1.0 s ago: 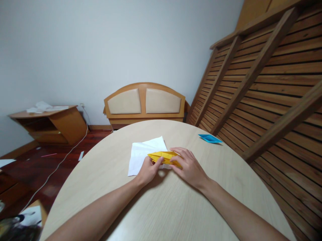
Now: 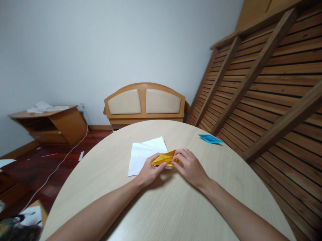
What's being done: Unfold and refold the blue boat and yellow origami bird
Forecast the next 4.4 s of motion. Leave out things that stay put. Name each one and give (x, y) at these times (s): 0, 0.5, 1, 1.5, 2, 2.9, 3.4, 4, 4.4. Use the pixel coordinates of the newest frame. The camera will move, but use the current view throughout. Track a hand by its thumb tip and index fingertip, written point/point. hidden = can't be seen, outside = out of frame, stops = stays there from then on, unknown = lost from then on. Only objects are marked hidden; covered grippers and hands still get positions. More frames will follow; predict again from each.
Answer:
yellow origami paper: (166, 159) (171, 148) (175, 153) (165, 151) (166, 153) (168, 151) (164, 160) (170, 145) (173, 147)
left hand: (168, 162)/(169, 159) (165, 159)/(167, 155) (167, 162)/(168, 164) (163, 154)/(162, 159) (165, 157)/(166, 159) (166, 158)/(168, 161) (161, 154)/(162, 151) (153, 146)/(155, 145) (144, 139)/(151, 141)
right hand: (173, 161)/(173, 162) (183, 149)/(183, 150) (182, 148)/(182, 140) (171, 165)/(165, 160) (177, 158)/(171, 156) (171, 163)/(172, 163) (174, 168)/(172, 168) (183, 152)/(181, 149) (190, 154)/(186, 151)

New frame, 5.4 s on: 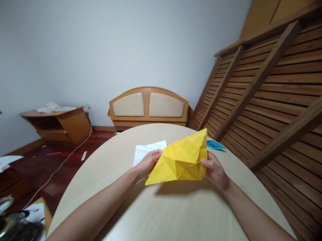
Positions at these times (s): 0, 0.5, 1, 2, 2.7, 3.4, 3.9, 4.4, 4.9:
yellow origami paper: (180, 161) (173, 152) (155, 157) (149, 156) (147, 159) stops
blue origami paper: (215, 145) (215, 145) (215, 145) (215, 145) (168, 157) (171, 169) stops
left hand: (165, 154)/(165, 158) (153, 143)/(153, 144) (139, 148)/(138, 144) (135, 146)/(140, 145) (168, 161)/(164, 153) (168, 169)/(166, 161) stops
right hand: (199, 158)/(193, 154) (192, 148)/(194, 148) (201, 148)/(202, 145) (206, 150)/(207, 148) (173, 165)/(167, 161) (172, 173)/(172, 169) (172, 173)/(172, 170) stops

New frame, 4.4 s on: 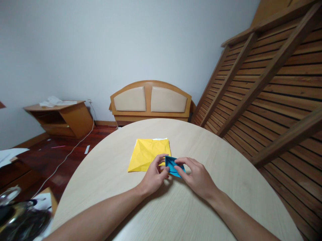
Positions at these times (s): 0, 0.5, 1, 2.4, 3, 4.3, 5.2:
blue origami paper: (174, 167) (174, 166) (174, 167) (173, 165) (176, 168) (173, 167) (172, 160)
left hand: (173, 167)/(169, 156) (171, 165)/(170, 155) (172, 166)/(170, 155) (171, 165)/(170, 155) (174, 167)/(171, 157) (166, 166)/(167, 164) (168, 160)/(166, 165)

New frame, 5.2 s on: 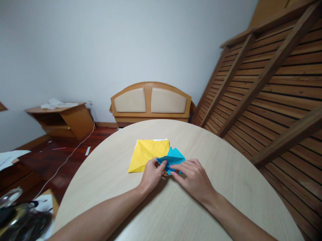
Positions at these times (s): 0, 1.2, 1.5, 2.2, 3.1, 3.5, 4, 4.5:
blue origami paper: (173, 160) (172, 165) (174, 166) (172, 170) (167, 169) (169, 165) (175, 176) (172, 186)
left hand: (168, 160)/(166, 165) (162, 156)/(171, 169) (169, 161)/(175, 167) (172, 170)/(172, 174) (163, 165)/(164, 170) (163, 158)/(165, 162) (168, 165)/(167, 174) (166, 163)/(169, 175)
right hand: (171, 171)/(170, 170) (179, 164)/(175, 163) (181, 168)/(178, 167) (178, 179)/(174, 181) (180, 182)/(172, 181) (175, 190)/(170, 179) (181, 169)/(179, 173) (178, 182)/(175, 183)

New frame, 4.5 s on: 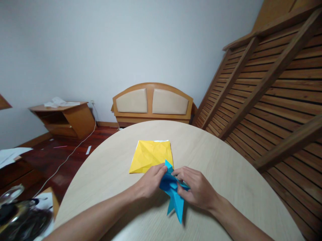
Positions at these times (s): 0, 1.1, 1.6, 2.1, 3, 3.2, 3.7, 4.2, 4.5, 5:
blue origami paper: (173, 188) (174, 180) (179, 177) (179, 171) (182, 159) (178, 156) (176, 154) (175, 155) stops
left hand: (168, 164)/(170, 177) (164, 163)/(164, 167) (172, 170)/(170, 160) (166, 159)/(167, 158) (166, 158)/(165, 159) (164, 156)/(162, 157) (161, 157)/(161, 158) (162, 155)/(160, 165) (166, 160)/(163, 170) (160, 154)/(160, 165)
right hand: (179, 184)/(177, 185) (178, 179)/(171, 177) (183, 169)/(179, 171) (184, 162)/(182, 163) (196, 154)/(205, 143) (183, 178)/(186, 161) (179, 172)/(177, 171) (183, 171)/(179, 169) stops

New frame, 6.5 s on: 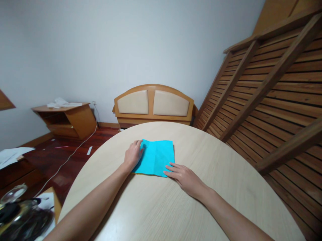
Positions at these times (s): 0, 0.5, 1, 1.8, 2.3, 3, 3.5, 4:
yellow origami paper: (137, 167) (133, 172) (106, 157) (114, 155) stops
blue origami paper: (155, 158) (153, 157) (127, 145) (119, 143) stops
left hand: (143, 148)/(144, 141) (170, 161)/(166, 151) (140, 149)/(140, 141) (169, 168)/(170, 158) unknown
right hand: (171, 176)/(163, 174) (171, 180)/(163, 176) (174, 180)/(166, 176) (176, 165)/(176, 155) unknown

